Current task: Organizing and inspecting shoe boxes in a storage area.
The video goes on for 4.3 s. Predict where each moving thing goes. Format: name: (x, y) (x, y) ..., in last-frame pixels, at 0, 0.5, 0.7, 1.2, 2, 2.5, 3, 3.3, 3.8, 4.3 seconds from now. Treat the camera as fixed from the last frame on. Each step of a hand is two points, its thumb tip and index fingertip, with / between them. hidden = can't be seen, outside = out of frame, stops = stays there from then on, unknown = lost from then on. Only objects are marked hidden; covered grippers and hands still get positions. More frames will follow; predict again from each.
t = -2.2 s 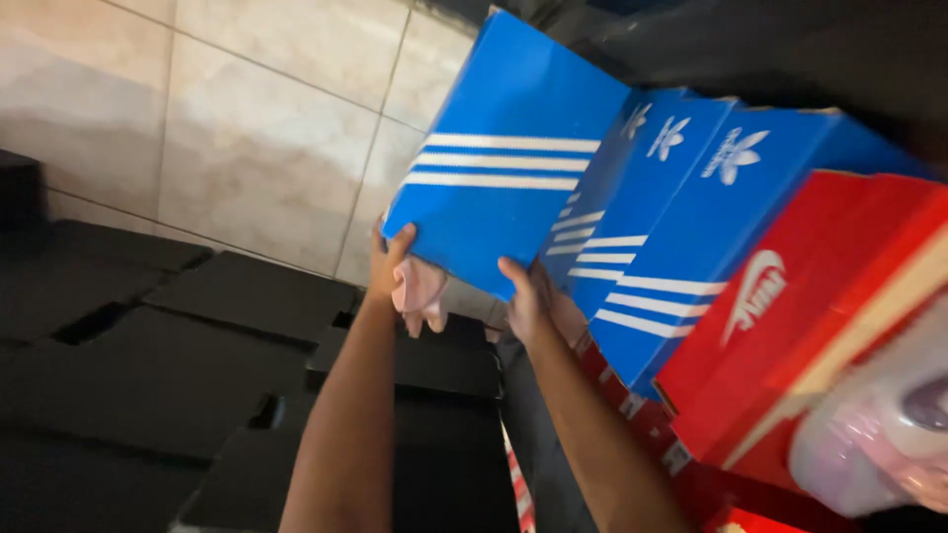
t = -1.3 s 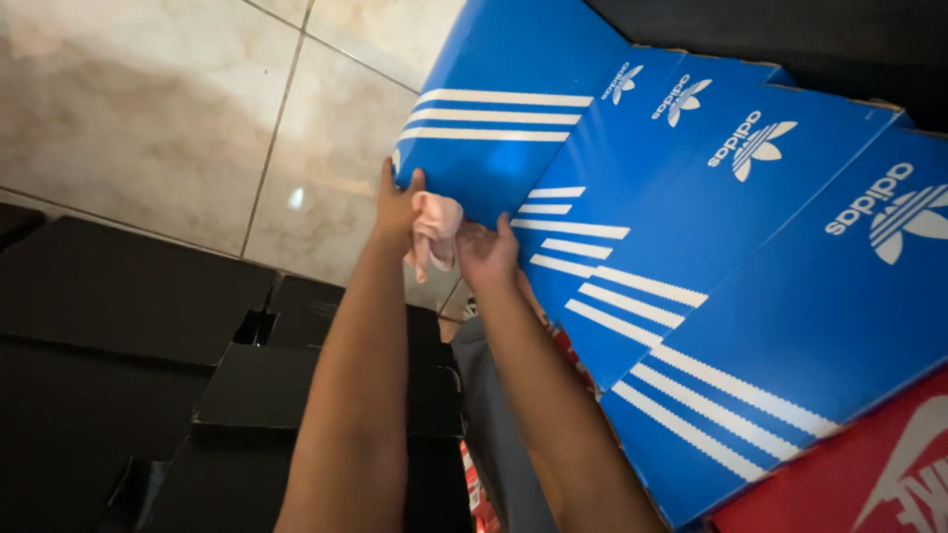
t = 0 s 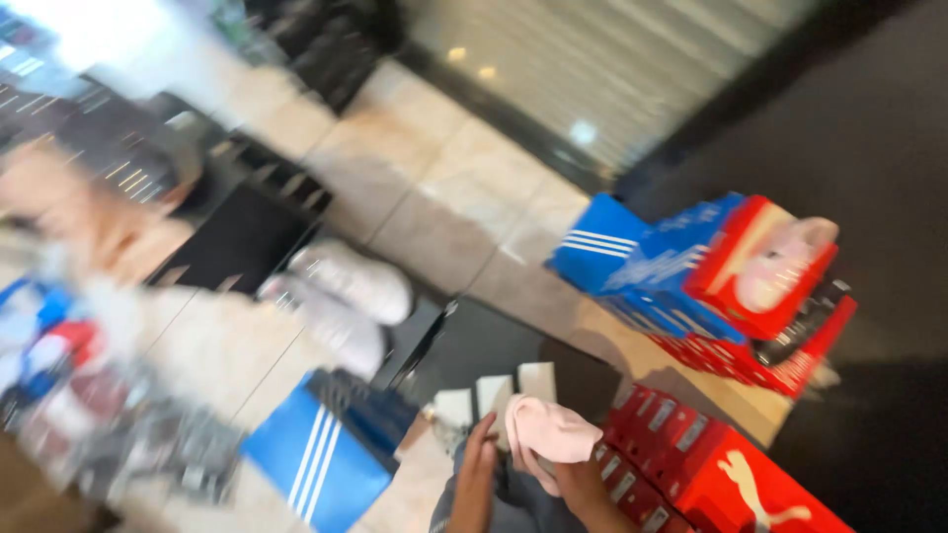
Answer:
pink cloth: (548, 432) (459, 508) (395, 515) (282, 444) (246, 393) (228, 420) (267, 390) (290, 425) (253, 405) (310, 415)
blue Adidas shoe box: (315, 459) (315, 459) (315, 459) (355, 438) (361, 438) (366, 439) (364, 432) (364, 428) (373, 420) (367, 432)
left hand: (492, 445)/(497, 418) outside outside (247, 464)/(233, 459) (245, 465)/(237, 461) (238, 467)/(235, 462) (233, 463)/(227, 453) (236, 464)/(230, 453) (254, 461)/(251, 452) (254, 458)/(248, 462)
right hand: (546, 451)/(535, 422) (463, 519)/(456, 493) (397, 529)/(392, 503) (265, 487)/(265, 447) (220, 425)/(238, 413) (221, 435)/(219, 427) (262, 420)/(247, 395) (282, 461)/(263, 443) (231, 442)/(226, 427) (326, 427)/(307, 415)

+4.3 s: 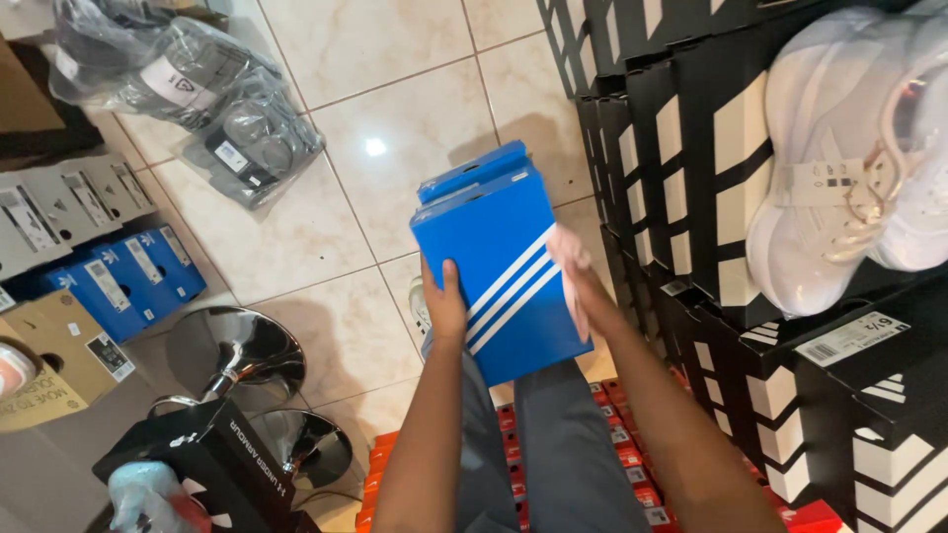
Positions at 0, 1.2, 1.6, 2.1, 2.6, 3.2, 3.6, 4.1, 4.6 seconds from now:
pink cloth: (567, 266) outside outside outside outside outside outside outside outside
blue Adidas shoe box: (504, 278) outside outside outside outside outside outside outside outside
left hand: (453, 260)/(424, 248) outside/(829, 525) outside/(883, 433) outside outside outside outside outside outside
right hand: (586, 300)/(560, 263) outside outside outside outside outside (921, 482)/outside outside outside

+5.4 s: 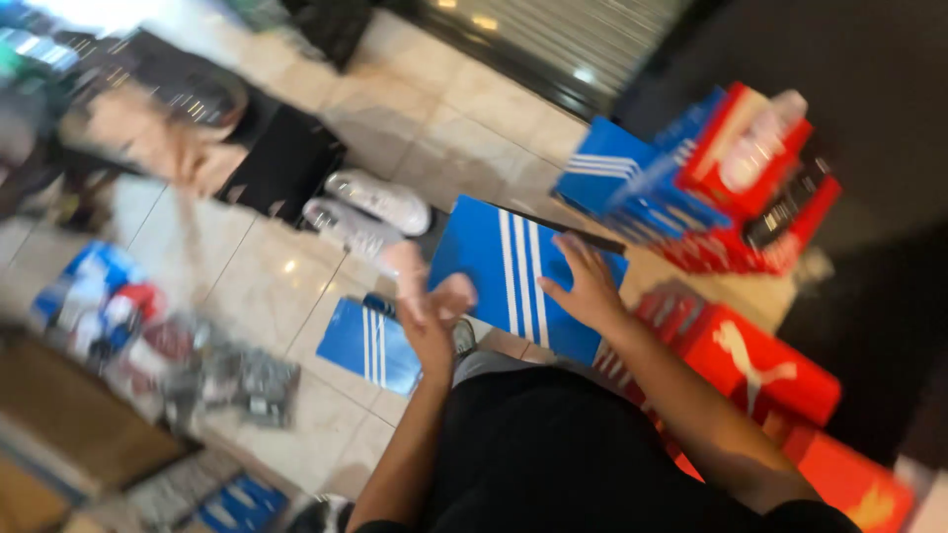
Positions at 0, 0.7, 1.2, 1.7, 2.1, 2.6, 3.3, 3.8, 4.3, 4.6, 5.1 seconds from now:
pink cloth: (422, 284) (409, 288) (533, 325) (485, 182) (584, 176) (603, 196) (506, 98) (509, 109) (382, 244) (415, 212) (401, 263)
blue Adidas shoe box: (523, 278) (508, 245) (507, 242) (516, 238) (514, 237) (504, 234) (509, 238) (511, 238) (524, 237) (517, 246) (512, 243)
left hand: (431, 293)/(423, 285) (436, 285)/(425, 283) (520, 306)/(523, 300) (524, 204)/(500, 185) (599, 212)/(612, 194) (595, 228)/(609, 217) (532, 121)/(536, 97) (535, 150)/(539, 126) (369, 238)/(384, 259) (408, 195)/(398, 189) (416, 233)/(429, 251)
right hand: (535, 283)/(545, 242) (518, 259)/(517, 209) (516, 256)/(519, 205) (629, 201)/(601, 200) (602, 260)/(616, 228) (598, 258)/(603, 226) (594, 256)/(599, 231) (595, 258)/(606, 227) (599, 290)/(596, 247) (597, 301)/(572, 265) (572, 272)/(599, 277)

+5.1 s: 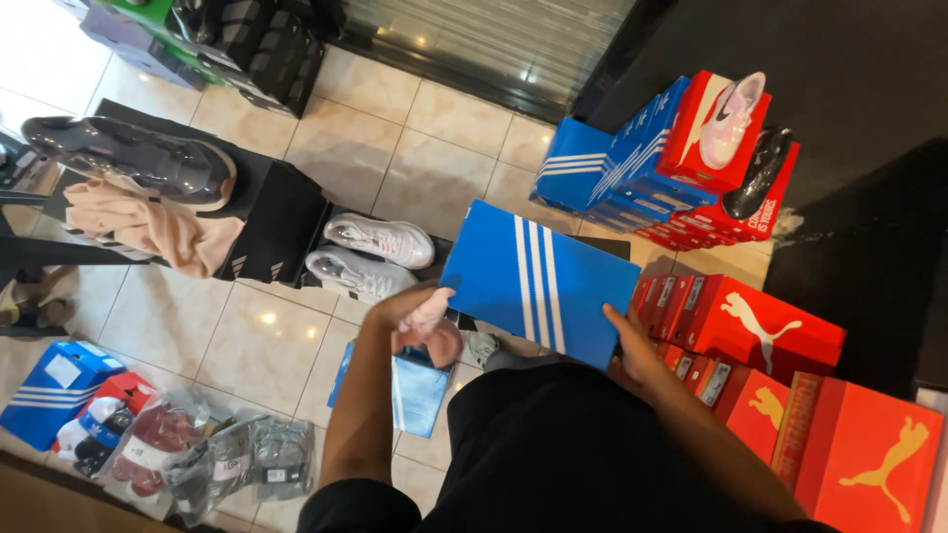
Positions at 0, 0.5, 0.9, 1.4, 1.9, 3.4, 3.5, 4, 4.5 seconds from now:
pink cloth: (430, 326) (491, 363) (529, 316) (559, 197) (546, 178) (561, 185) (568, 176) (511, 245) (520, 254)
blue Adidas shoe box: (538, 284) (573, 285) (565, 149) (631, 66) (610, 83) (598, 142) stops
left hand: (443, 293)/(455, 307) (491, 339)/(459, 299) (512, 296)/(497, 266) (569, 157)/(526, 160) (545, 142)/(530, 153) (557, 172)/(550, 170) (560, 161)/(564, 160) (507, 237)/(479, 214) (513, 240)/(496, 214)
right hand: (603, 303)/(624, 300) (676, 290)/(669, 288) (672, 258)/(652, 224) (623, 171)/(647, 141) (596, 158)/(612, 167) (590, 212)/(593, 221) (599, 241)/(597, 241) (663, 321)/(652, 302) (606, 266)/(596, 255)

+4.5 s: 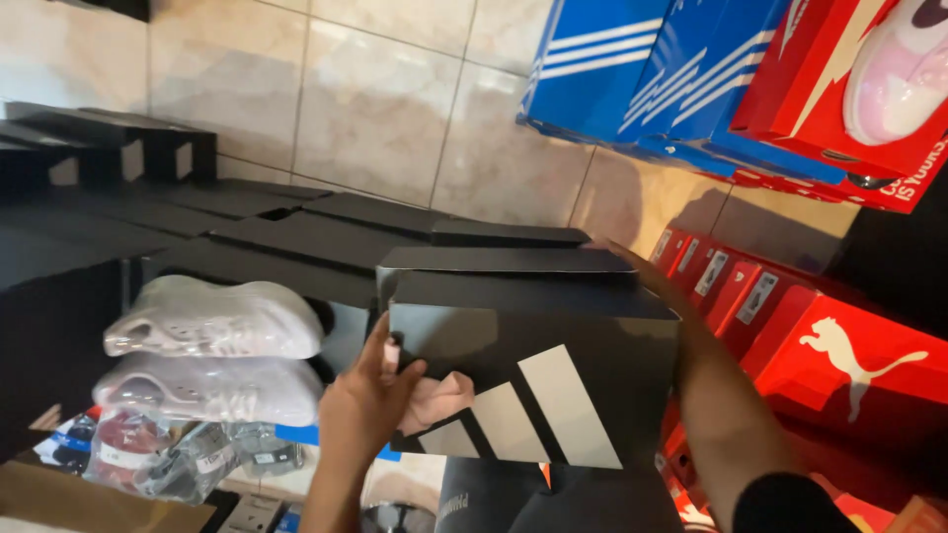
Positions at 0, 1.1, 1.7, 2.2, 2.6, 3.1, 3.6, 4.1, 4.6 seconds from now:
pink cloth: (434, 397) (422, 392) outside outside (444, 383) (447, 425) outside (641, 446) (520, 455)
blue Adidas shoe box: (301, 435) (301, 435) (301, 435) (301, 435) (332, 401) (376, 396) outside (499, 413) (505, 448)
black Adidas shoe box: (530, 388) (517, 388) (503, 447) (503, 447) (503, 447) (503, 447) (503, 447) hidden hidden
left hand: (418, 371)/(385, 317) (406, 372)/(381, 319) outside/(390, 506) outside (280, 424)/(255, 414) (272, 453)/(263, 432) outside (377, 499)/(363, 462) (352, 489)/(329, 427)
right hand: (611, 269)/(595, 247) (586, 260)/(578, 247) outside/(417, 520) outside (437, 385)/(453, 372) (456, 425)/(455, 415) outside (641, 456)/(657, 408) (476, 478)/(462, 437)

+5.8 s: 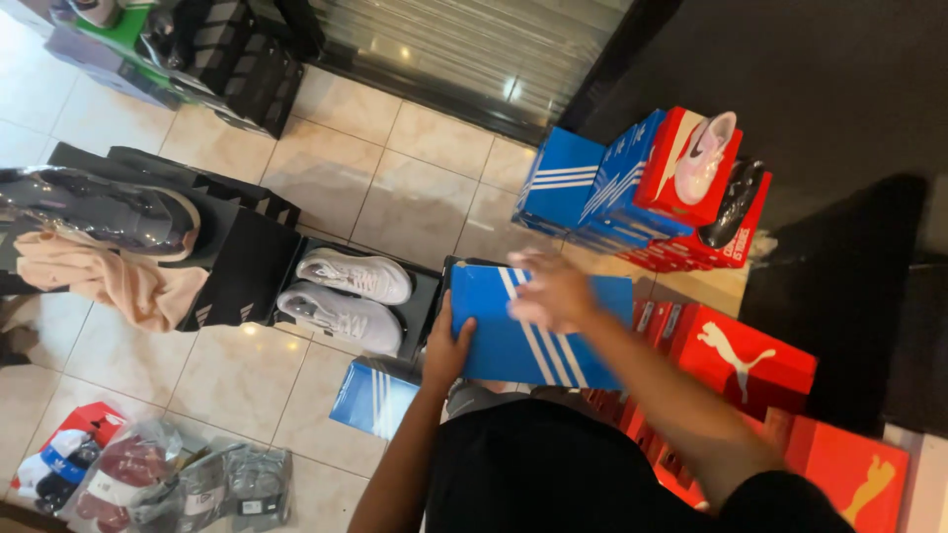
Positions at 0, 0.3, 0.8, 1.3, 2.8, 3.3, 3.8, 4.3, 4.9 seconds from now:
pink cloth: (526, 289) (540, 339) (530, 342) (552, 343) (643, 398) (442, 320) (450, 334) (481, 396) (520, 387)
left hand: (474, 318)/(448, 290) (476, 318)/(450, 291) (472, 316)/(446, 291) (473, 313)/(449, 287) (508, 335)/(489, 295) (452, 302)/(440, 276) (436, 329)/(447, 329) (492, 375)/(468, 375) (510, 380)/(513, 369)
right hand: (524, 297)/(521, 268) (539, 376)/(524, 339) (526, 385)/(514, 336) (537, 373)/(528, 330) (648, 384)/(646, 367) (548, 346)/(575, 291) (548, 343)/(575, 290) (548, 307)/(561, 270) (550, 309)/(563, 272)

